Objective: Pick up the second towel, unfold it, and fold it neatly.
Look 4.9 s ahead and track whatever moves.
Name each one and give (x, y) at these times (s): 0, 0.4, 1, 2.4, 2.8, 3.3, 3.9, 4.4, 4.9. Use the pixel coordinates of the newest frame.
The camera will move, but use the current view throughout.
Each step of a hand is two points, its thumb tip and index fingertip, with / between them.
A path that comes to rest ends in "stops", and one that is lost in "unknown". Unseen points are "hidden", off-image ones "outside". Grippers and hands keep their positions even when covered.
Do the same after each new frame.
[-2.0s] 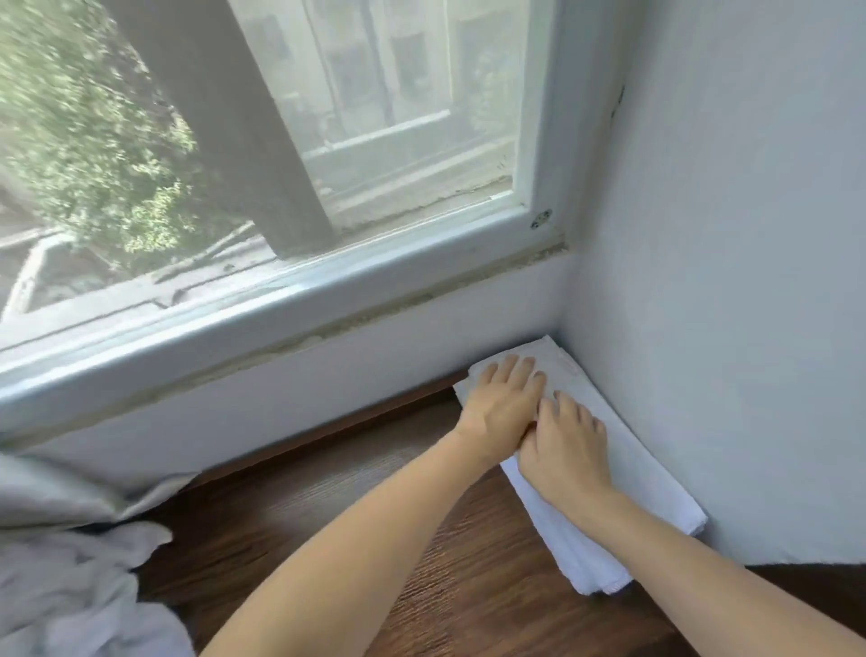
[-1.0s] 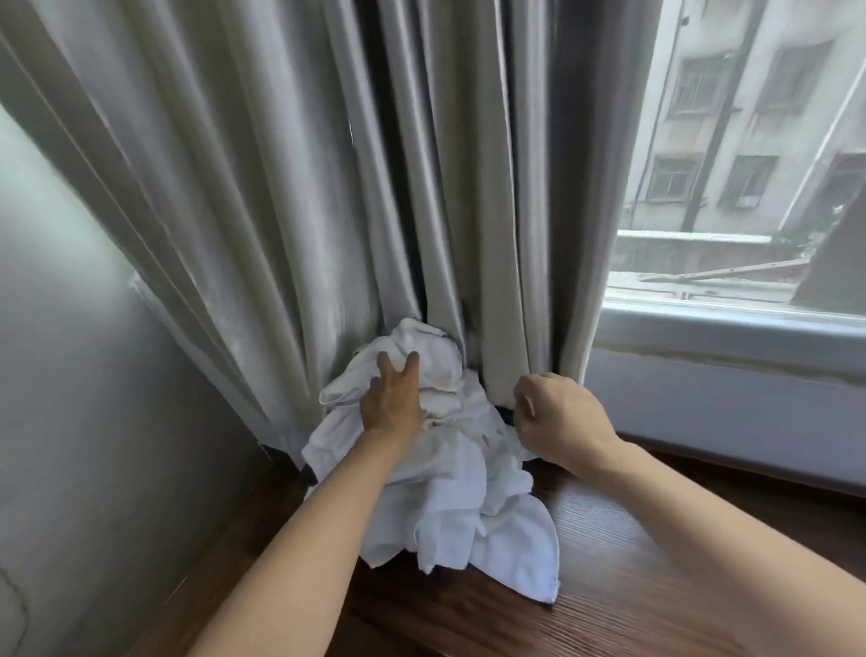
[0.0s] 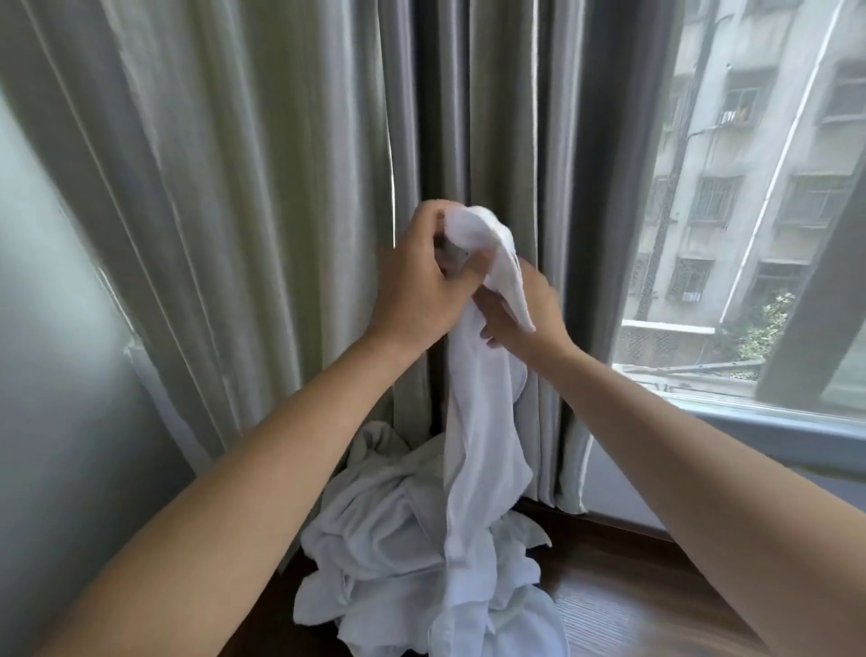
white towel: (483, 406) (567, 365) (783, 421) (806, 410) (858, 437) outside outside outside outside
left hand: (491, 252)/(466, 223) (604, 243)/(570, 229) (736, 278)/(753, 293) (678, 222)/(671, 231) (702, 288)/(702, 303) (671, 595)/(659, 616) (622, 601)/(615, 619) (599, 554)/(601, 567) (602, 545)/(598, 558)
right hand: (477, 284)/(486, 284) (569, 267)/(578, 291) outside outside outside outside outside (763, 600)/(766, 614) (750, 583)/(749, 594)

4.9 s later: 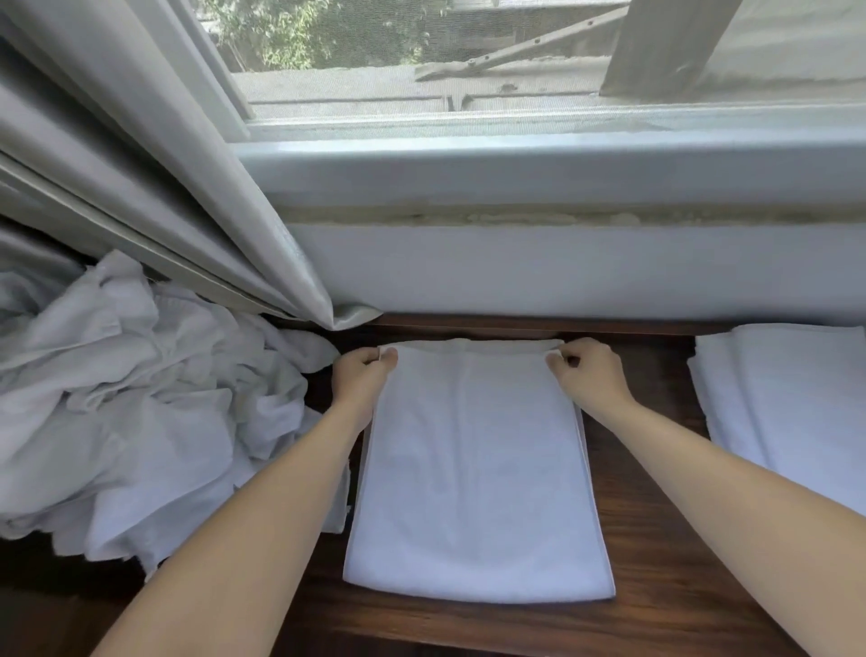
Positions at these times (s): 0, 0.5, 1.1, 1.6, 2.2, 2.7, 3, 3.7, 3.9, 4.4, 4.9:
white towel: (476, 471) (465, 464) (458, 569) (462, 448) (460, 602) (470, 547) (477, 487) (473, 482) (473, 482) (478, 486) (476, 496)
left hand: (392, 352)/(380, 372) (341, 357)/(344, 358) (266, 433)/(253, 410) (217, 324)/(212, 322) (316, 642)/(316, 655) (339, 477)/(335, 453) (370, 415)/(354, 398) (452, 484)/(418, 407) (433, 480)/(399, 405) (389, 432)/(388, 420) (361, 452)/(360, 447)
right hand: (553, 354)/(552, 362) (591, 358)/(586, 358) (705, 460)/(729, 427) (767, 330)/(773, 334) outside (615, 518)/(611, 515) (590, 442)/(594, 427) (511, 479)/(517, 426) (542, 474)/(549, 423) (577, 450)/(581, 449) (605, 484)/(605, 489)

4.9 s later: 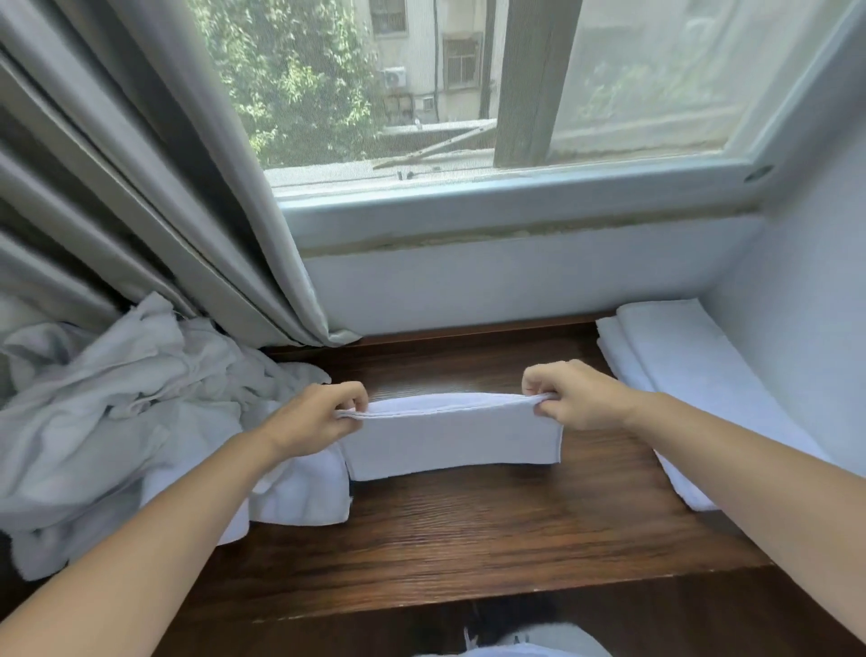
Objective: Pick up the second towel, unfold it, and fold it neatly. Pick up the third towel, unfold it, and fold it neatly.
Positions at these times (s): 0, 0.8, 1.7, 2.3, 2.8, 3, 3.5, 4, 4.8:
white towel: (453, 435) (460, 497) (746, 366) (755, 362) (724, 391) (727, 394) (728, 381) stops
left hand: (361, 423)/(360, 416) (355, 450)/(357, 449) (620, 276)/(632, 254) (737, 249)/(724, 238) (664, 303)/(642, 297) (641, 312)/(637, 302) (729, 372)/(715, 330) (731, 377)/(712, 325) (435, 325)/(408, 326)
right hand: (542, 407)/(541, 405) (580, 487)/(580, 504) outside (860, 440)/(848, 431) (783, 457)/(779, 462) (785, 468)/(779, 479) (697, 395)/(718, 366) (708, 420)/(743, 386) (478, 279)/(484, 282)

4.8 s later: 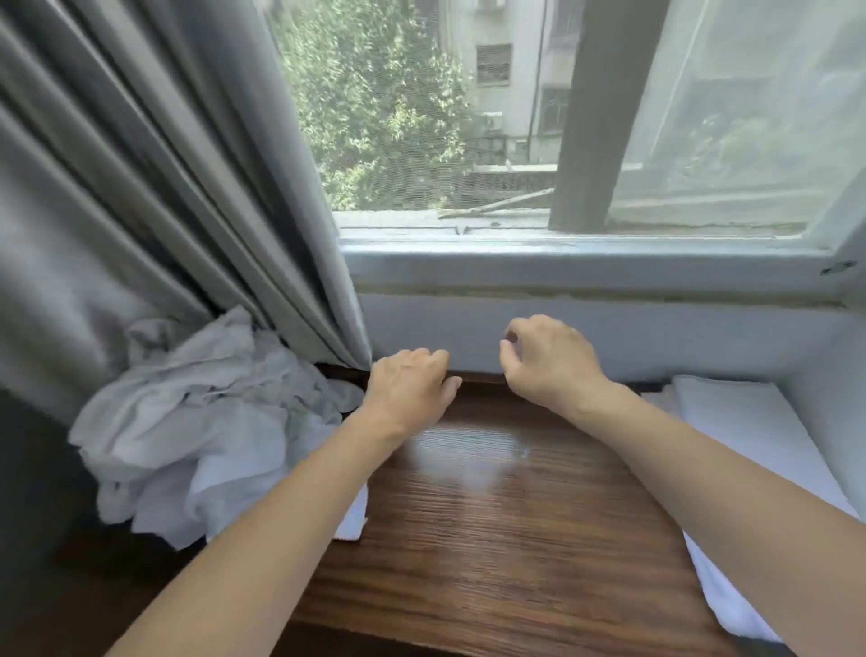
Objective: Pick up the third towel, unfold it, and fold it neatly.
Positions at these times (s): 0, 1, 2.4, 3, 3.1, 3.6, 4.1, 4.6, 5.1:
white towel: (210, 373) (152, 359) (270, 153) (459, 168) (460, 157) (424, 377) outside (413, 593) (452, 486)
left hand: (458, 373)/(435, 370) (138, 326)/(144, 335) outside outside outside (98, 137)/(100, 181) (218, 632)/(219, 650) (327, 456)/(328, 466) (389, 401)/(372, 410)
right hand: (504, 338)/(512, 341) (243, 397)/(264, 411) outside outside outside (813, 86)/(835, 132) outside (582, 491)/(579, 507) (539, 412)/(543, 424)

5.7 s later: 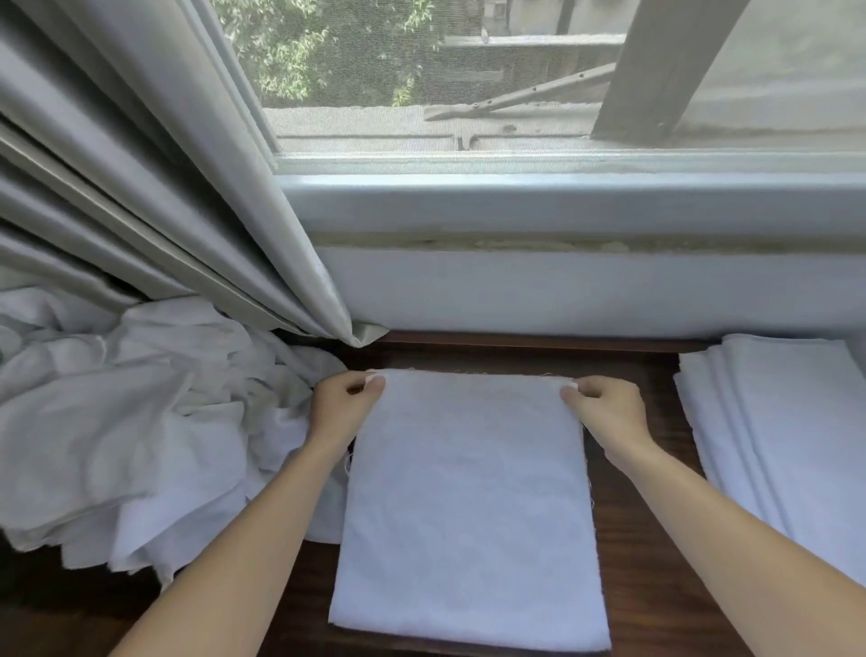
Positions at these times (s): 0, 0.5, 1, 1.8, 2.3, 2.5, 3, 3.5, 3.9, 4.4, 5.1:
white towel: (470, 504) (474, 548) (492, 454) (473, 577) (483, 489) (484, 488) (481, 494) (482, 502) (481, 511) (476, 507) (475, 520)
left hand: (378, 381)/(383, 388) (324, 429)/(319, 406) (262, 354)/(251, 357) (328, 580)/(330, 587) (381, 408)/(369, 400) (386, 439)/(366, 430) (360, 488)/(356, 517) (366, 513)/(374, 525) (384, 519)/(370, 485) (454, 525)/(415, 449) (383, 474)/(380, 460)
right hand: (567, 388)/(564, 386) (659, 443)/(667, 446) (805, 355)/(815, 351) (630, 608)/(622, 608) (600, 441)/(601, 440) (601, 462)/(601, 483) (592, 510)/(601, 546) (600, 523)/(596, 542) (585, 514)/(592, 493) (496, 512)/(496, 455) (569, 484)/(572, 471)

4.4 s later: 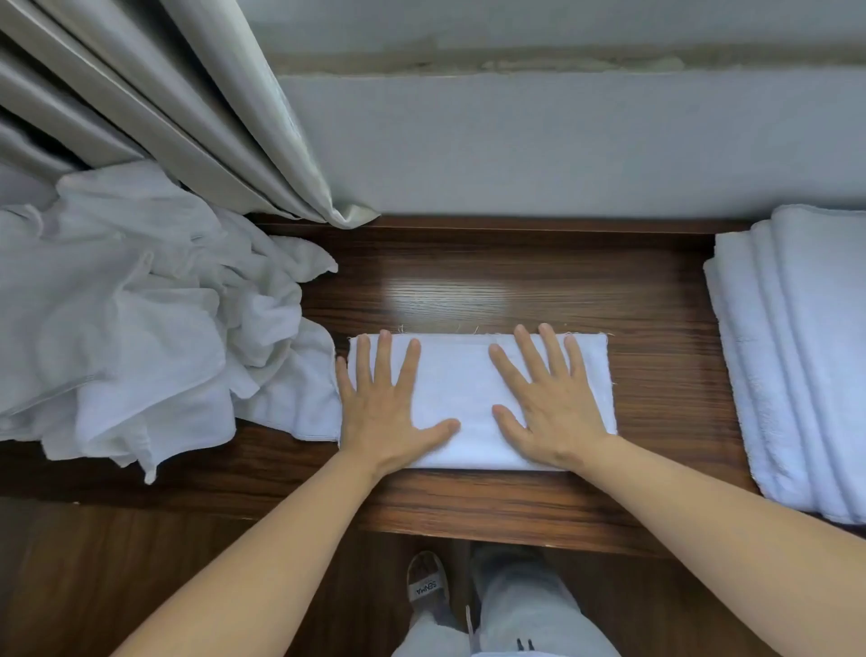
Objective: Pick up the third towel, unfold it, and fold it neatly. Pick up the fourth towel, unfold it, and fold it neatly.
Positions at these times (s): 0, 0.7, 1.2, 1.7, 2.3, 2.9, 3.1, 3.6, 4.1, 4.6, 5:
white towel: (476, 401) (475, 412) (504, 441) (766, 499) outside outside outside stops
left hand: (453, 419)/(411, 344) (377, 368)/(373, 354) (349, 383)/(330, 372) (577, 289)/(572, 296) outside outside outside outside outside (630, 190)/(590, 183) (140, 275)/(124, 280)
right hand: (498, 406)/(499, 349) (579, 375)/(583, 362) (683, 437)/(746, 458) outside outside outside outside outside outside (720, 162)/(711, 124) (218, 222)/(243, 234)

